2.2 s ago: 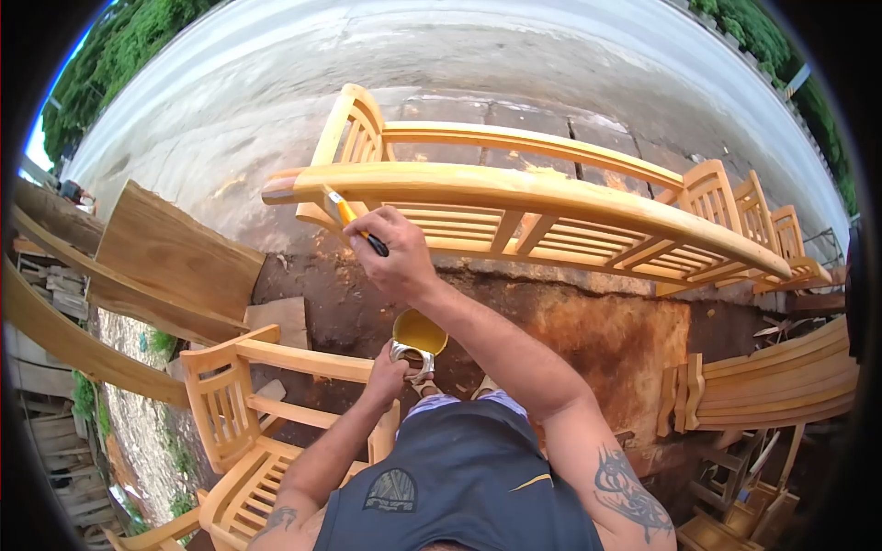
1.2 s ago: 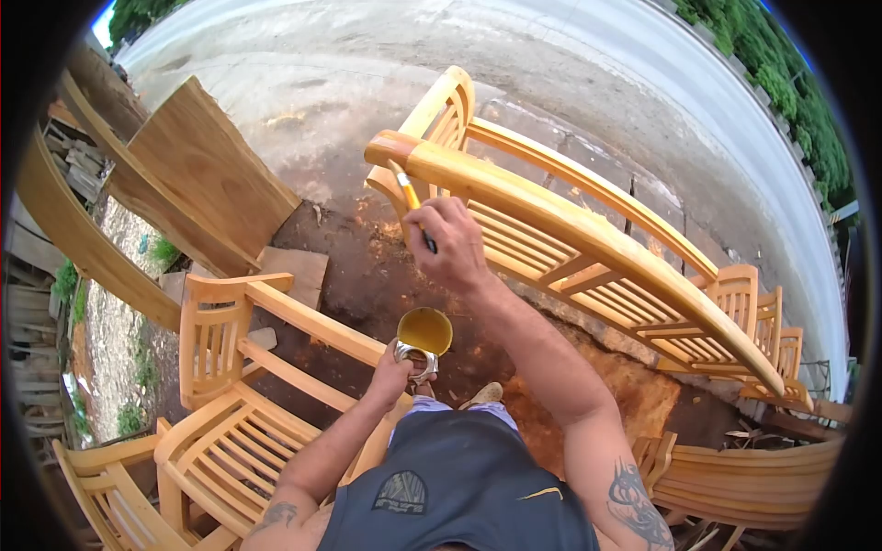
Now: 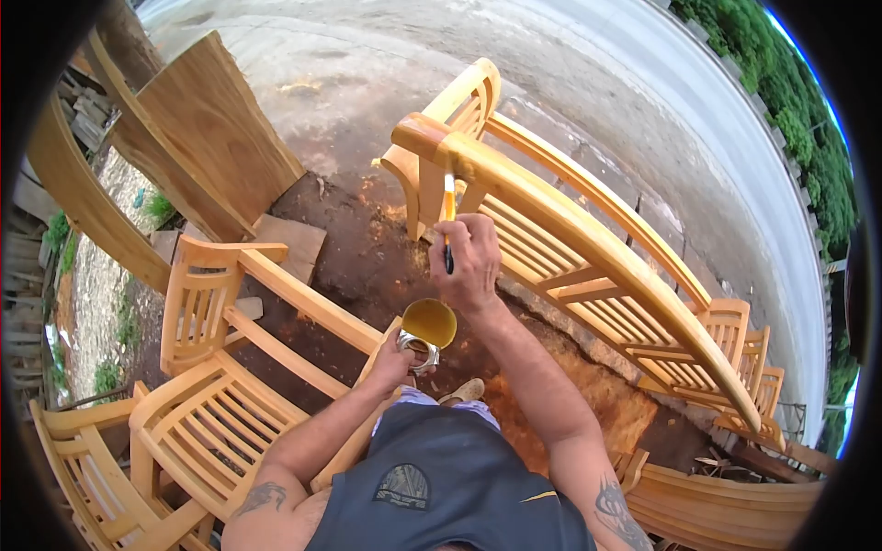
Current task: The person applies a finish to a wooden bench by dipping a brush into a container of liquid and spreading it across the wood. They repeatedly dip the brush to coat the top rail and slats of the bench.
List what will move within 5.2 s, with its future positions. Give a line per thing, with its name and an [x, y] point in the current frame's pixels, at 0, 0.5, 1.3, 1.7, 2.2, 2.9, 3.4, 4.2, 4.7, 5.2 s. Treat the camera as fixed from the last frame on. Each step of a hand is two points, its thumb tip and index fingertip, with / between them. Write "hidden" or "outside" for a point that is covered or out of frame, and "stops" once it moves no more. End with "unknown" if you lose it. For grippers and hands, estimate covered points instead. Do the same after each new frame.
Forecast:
yellow paintbrush with black tip: [449, 209] [581, 297] [560, 287] [381, 181] [413, 173] [474, 65] [643, 214] [705, 286] [567, 365] [634, 395]
metal varnish can with handle: [427, 329] [433, 327] [440, 330] [413, 332] [411, 323] [411, 329] [426, 330] [460, 339] [523, 361] [564, 373]
left hand: [414, 358]/[416, 327] [415, 356]/[422, 328] [427, 352]/[424, 324] [410, 355]/[401, 327] [403, 351]/[398, 322] [398, 361]/[404, 332] [412, 358]/[418, 334] [440, 366]/[452, 338] [495, 374]/[510, 340] [542, 388]/[549, 352]
right hand: [443, 239]/[446, 229] [570, 325]/[574, 320] [554, 316]/[557, 310] [381, 210]/[379, 201] [422, 194]/[421, 185] [484, 40]/[484, 54] [641, 193]/[643, 204] [718, 273]/[713, 281] [572, 374]/[577, 363] [645, 398]/[646, 392]

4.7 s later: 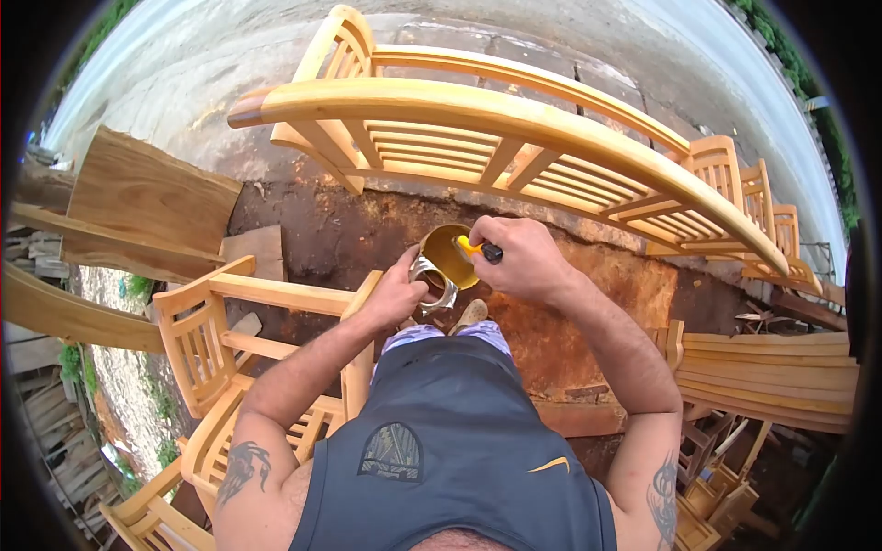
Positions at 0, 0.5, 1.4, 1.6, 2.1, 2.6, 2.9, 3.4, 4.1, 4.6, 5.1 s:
yellow paintbrush with black tip: [470, 248] [581, 258] [588, 241] [618, 178] [559, 72] [471, 47] [460, 38] [519, 63] [554, 71] [387, 45] [509, 49]
metal varnish can with handle: [448, 263] [499, 260] [490, 224] [478, 213] [449, 202] [439, 202] [434, 202] [435, 206] [438, 203] [423, 202] [410, 197]
left hand: [419, 288]/[427, 247] [473, 285]/[474, 243] [461, 246]/[466, 211] [449, 234]/[456, 205] [426, 225]/[432, 195] [414, 224]/[419, 196] [410, 225]/[414, 196] [407, 229]/[412, 200] [410, 228]/[415, 198] [396, 224]/[407, 195] [384, 218]/[390, 191]
right hand: [480, 256]/[482, 242] [598, 257]/[599, 250] [608, 268]/[605, 250] [651, 211]/[649, 196] [571, 55]/[566, 61] [462, 34]/[482, 49] [465, 24]/[473, 32] [502, 35]/[519, 56] [567, 44]/[572, 57] [374, 22]/[392, 38] [489, 22]/[513, 40]

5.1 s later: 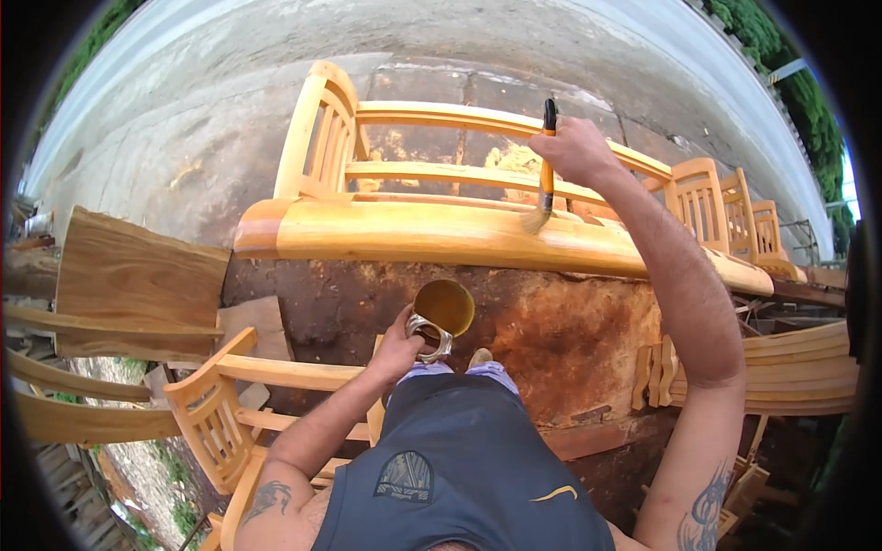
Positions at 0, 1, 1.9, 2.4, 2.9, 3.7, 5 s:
yellow paintbrush with black tip: [547, 172] [582, 187] [408, 147] [381, 154] [432, 161] [578, 186] [735, 274]
metal varnish can with handle: [441, 314] [438, 318] [419, 312] [421, 312] [424, 312] [450, 314] [551, 325]
left hand: [422, 342]/[418, 306] [418, 347]/[420, 312] [406, 344]/[399, 307] [404, 343]/[401, 306] [410, 342]/[403, 307] [430, 340]/[429, 304] [535, 348]/[535, 317]
right hand: [528, 139]/[549, 156] [587, 167]/[594, 170] [404, 114]/[417, 128] [375, 130]/[390, 145] [427, 138]/[444, 159] [574, 168]/[572, 172] [750, 262]/[743, 265]

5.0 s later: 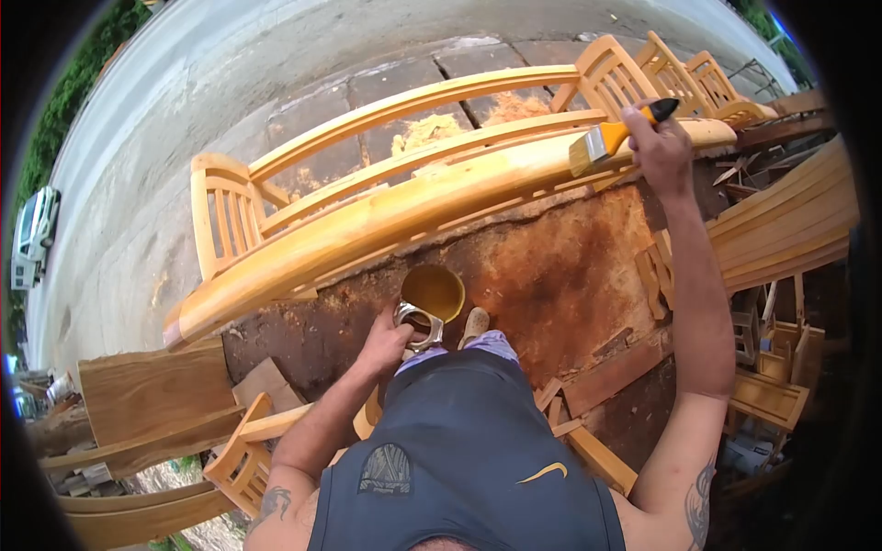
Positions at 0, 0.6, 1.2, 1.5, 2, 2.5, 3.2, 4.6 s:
yellow paintbrush with black tip: [617, 134] [535, 267] [591, 239] [579, 233] [573, 247] [479, 133] [462, 100] [457, 105]
metal varnish can with handle: [430, 299] [507, 286] [507, 265] [500, 258] [483, 260] [451, 271] [433, 275] [439, 275]
left hand: [415, 330]/[413, 298] [488, 315]/[484, 277] [484, 291]/[481, 257] [476, 283]/[477, 250] [453, 287]/[459, 251] [422, 298]/[424, 260] [408, 298]/[410, 262] [414, 298]/[416, 261]
right hand: [628, 106]/[625, 116] [535, 268]/[537, 260] [605, 233]/[603, 231] [598, 244]/[595, 231] [603, 268]/[597, 257] [499, 95]/[487, 103] [461, 68]/[471, 86] [457, 80]/[467, 97]

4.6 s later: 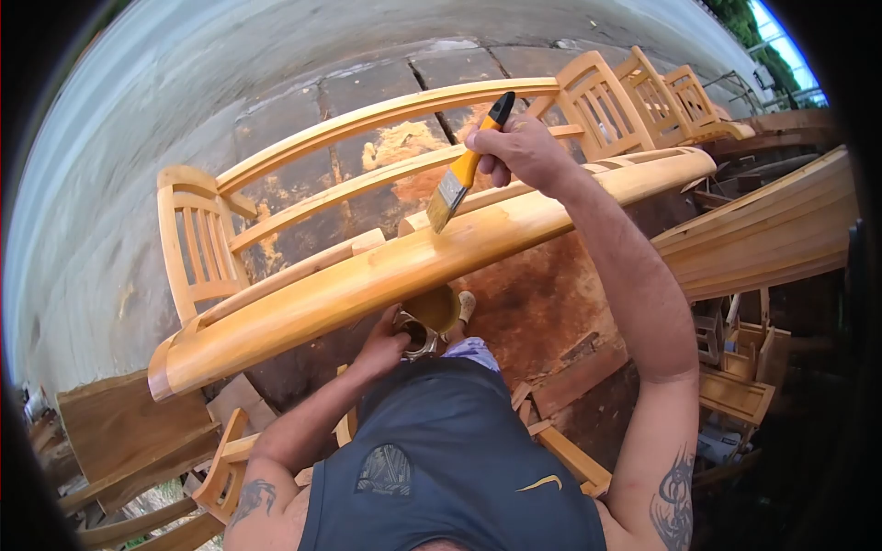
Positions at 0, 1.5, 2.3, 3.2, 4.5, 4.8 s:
yellow paintbrush with black tip: [467, 164] [508, 177] [508, 154] [558, 290] [593, 338] [589, 321]
metal varnish can with handle: [427, 314] [480, 284] [483, 283] [487, 294] [508, 315] [507, 313]
left hand: [404, 339]/[402, 299] [465, 308]/[459, 280] [468, 309]/[463, 277] [466, 319]/[468, 283] [480, 341]/[494, 323] [482, 340]/[491, 312]
right hand: [471, 137]/[478, 153] [500, 156]/[505, 158] [504, 158]/[512, 158] [558, 289]/[560, 281] [605, 343]/[602, 339] [610, 332]/[604, 320]

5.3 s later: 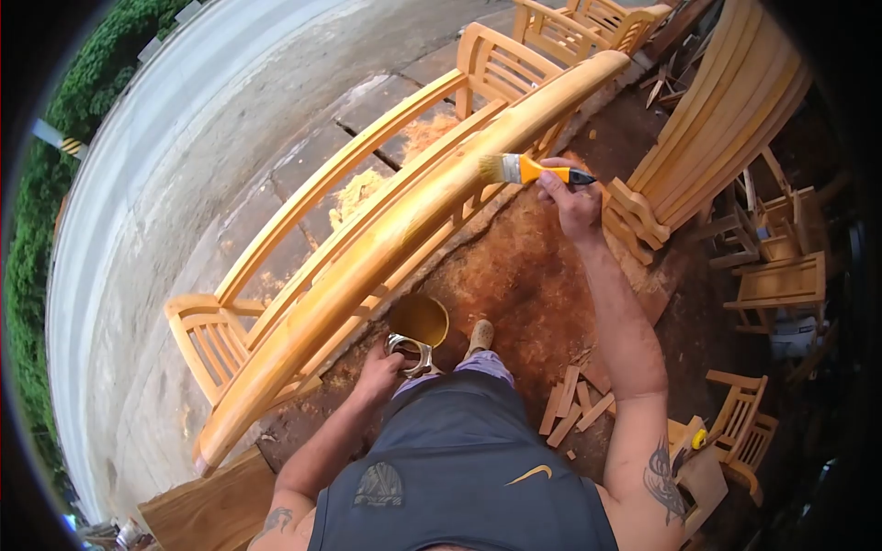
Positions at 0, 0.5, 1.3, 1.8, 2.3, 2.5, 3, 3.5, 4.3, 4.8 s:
yellow paintbrush with black tip: [533, 171] [450, 249] [593, 102] [373, 205] [472, 134] [360, 220] [495, 90] [331, 213] [391, 227] [508, 169]
metal varnish can with handle: [416, 326] [416, 326] [413, 326] [415, 324] [415, 328] [416, 329] [407, 332] [408, 332] [409, 330] [443, 288]
left hand: [406, 361]/[406, 329] [406, 359]/[401, 328] [403, 358]/[401, 328] [405, 357]/[401, 326] [406, 361]/[401, 330] [407, 361]/[400, 331] [397, 365]/[393, 334] [398, 366]/[390, 336] [398, 362]/[394, 331] [437, 320]/[429, 292]
right hand: [547, 173]/[542, 165] [453, 272]/[450, 255] [591, 99]/[592, 93] [368, 192]/[381, 202] [467, 134]/[475, 131] [349, 227]/[360, 222] [473, 87]/[485, 86] [315, 195]/[342, 201] [392, 208]/[395, 209] [504, 181]/[506, 172]

